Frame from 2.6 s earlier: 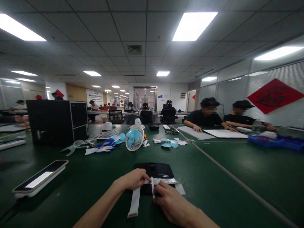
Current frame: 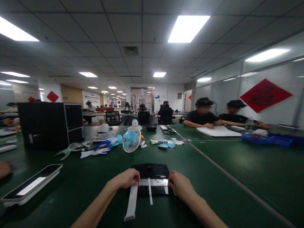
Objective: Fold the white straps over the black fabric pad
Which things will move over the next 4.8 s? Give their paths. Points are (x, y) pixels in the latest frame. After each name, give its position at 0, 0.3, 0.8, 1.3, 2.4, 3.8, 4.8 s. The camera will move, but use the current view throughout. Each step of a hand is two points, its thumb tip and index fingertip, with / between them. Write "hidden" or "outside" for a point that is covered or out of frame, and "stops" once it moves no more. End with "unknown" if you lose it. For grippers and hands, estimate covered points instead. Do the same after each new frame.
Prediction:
black rectangular pad: (151, 177) (151, 177) (149, 177) (152, 178) (212, 175) (210, 174) (213, 174)
white branched strap: (150, 182) (150, 182) (149, 182) (151, 181) (204, 170) (198, 145) (183, 155)
left hand: (136, 183)/(139, 184) (136, 176)/(135, 178) (120, 167)/(121, 165) (121, 169)/(121, 167) stops
right hand: (171, 182)/(169, 184) (170, 179)/(168, 182) (155, 170)/(153, 165) (154, 168)/(154, 165) (216, 163)/(221, 168) (206, 154)/(205, 155) (209, 160)/(211, 162)

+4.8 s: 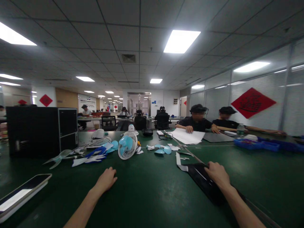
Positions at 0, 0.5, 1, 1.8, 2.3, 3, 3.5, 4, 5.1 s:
black rectangular pad: (208, 181) (208, 181) (187, 185) (148, 190) (143, 191) (141, 190) (141, 190) (141, 190) (143, 188)
white branched strap: (179, 161) (179, 161) (179, 161) (179, 161) (179, 161) (179, 160) (187, 151) (176, 145) (140, 182)
left hand: (116, 178)/(116, 176) (116, 178)/(116, 176) (116, 178)/(116, 176) (122, 174)/(122, 171) (136, 188)/(134, 173) (133, 189)/(130, 173) (132, 188)/(130, 173) (131, 181)/(129, 170) (130, 182)/(127, 185)
right hand: (204, 166)/(206, 167) (213, 174)/(214, 176) unknown

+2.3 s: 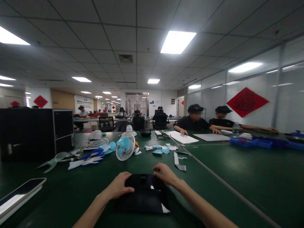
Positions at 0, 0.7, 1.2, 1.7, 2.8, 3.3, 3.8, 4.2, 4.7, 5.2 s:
white branched strap: (176, 161) (177, 160) (184, 151) (174, 145) (138, 183) (143, 190) (141, 194) stops
left hand: (134, 189)/(132, 174) (131, 190)/(129, 175) (131, 190)/(128, 174) (130, 183)/(127, 171) (128, 183)/(125, 186) (131, 189)/(126, 194) (128, 193)/(124, 197) (129, 193)/(124, 197) (130, 195)/(139, 191) (133, 194)/(141, 196)
right hand: (155, 174)/(153, 171) (178, 167)/(181, 165) (189, 161)/(187, 164) (179, 152)/(177, 153) (161, 184)/(162, 185) (165, 187)/(166, 191) (162, 190)/(162, 192) (162, 190)/(162, 192) (163, 191)/(162, 192) (147, 212)/(141, 205)

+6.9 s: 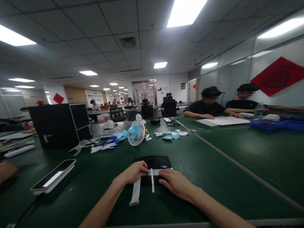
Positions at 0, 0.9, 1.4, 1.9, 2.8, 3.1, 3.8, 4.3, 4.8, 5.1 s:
black rectangular pad: (152, 170) (152, 170) (152, 170) (152, 171) (215, 166) (228, 173) (238, 173) stops
white branched strap: (152, 172) (152, 172) (152, 172) (152, 172) (205, 162) (218, 169) (219, 169) (219, 165) (193, 137) (192, 146)
left hand: (145, 173)/(151, 175) (140, 173)/(143, 174) (139, 172)/(141, 173) (122, 158)/(123, 158) (119, 160)/(120, 160) stops
right hand: (160, 181)/(157, 176) (172, 171)/(172, 176) (172, 170)/(170, 172) (159, 162)/(156, 159) (214, 155)/(213, 157) (228, 161)/(229, 164) (245, 187)/(248, 188) (236, 176)/(232, 175) (195, 146)/(196, 143) (192, 151)/(193, 147)

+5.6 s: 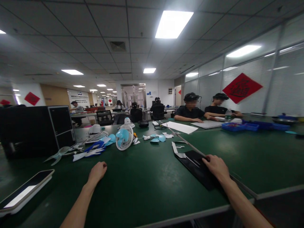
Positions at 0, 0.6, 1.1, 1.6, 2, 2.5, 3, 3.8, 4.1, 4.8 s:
black rectangular pad: (201, 168) (209, 171) (202, 167) (149, 174) (143, 175) (144, 176) (141, 174) stops
white branched strap: (175, 149) (175, 149) (175, 149) (175, 149) (175, 149) (178, 150) (179, 150) (177, 139) (149, 142) (137, 160)
left hand: (106, 167)/(106, 167) (106, 167)/(107, 167) (106, 167)/(107, 167) (113, 165)/(114, 165) (132, 173)/(129, 161) (134, 175)/(131, 162) (131, 172)/(129, 162) (131, 172)/(129, 161) (124, 156)/(123, 152) (127, 158)/(128, 162)
right hand: (203, 157)/(205, 158) (214, 159)/(215, 163) (204, 154)/(203, 154) (151, 164)/(149, 162) (155, 158)/(153, 154) (180, 156)/(183, 153) (183, 155)/(184, 157) (184, 146)/(181, 145) (166, 153)/(164, 154) (159, 163)/(157, 163)

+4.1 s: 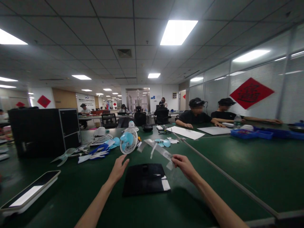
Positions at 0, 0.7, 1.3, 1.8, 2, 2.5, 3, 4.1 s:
white branched strap: (156, 146) (145, 165) (145, 173) (145, 181) stops
left hand: (129, 160)/(128, 155) (132, 162)/(132, 167) (134, 174)/(132, 178) (135, 182)/(130, 185) (134, 182)/(129, 185) (133, 183)/(129, 186) (133, 183)/(134, 181) (135, 183)/(145, 183)
right hand: (171, 159)/(170, 160) (164, 170)/(162, 170) (164, 173)/(164, 174) (164, 178)/(163, 179) (163, 177)/(162, 179) (163, 178)/(162, 179) (163, 179)/(162, 179) (147, 201)/(141, 192)

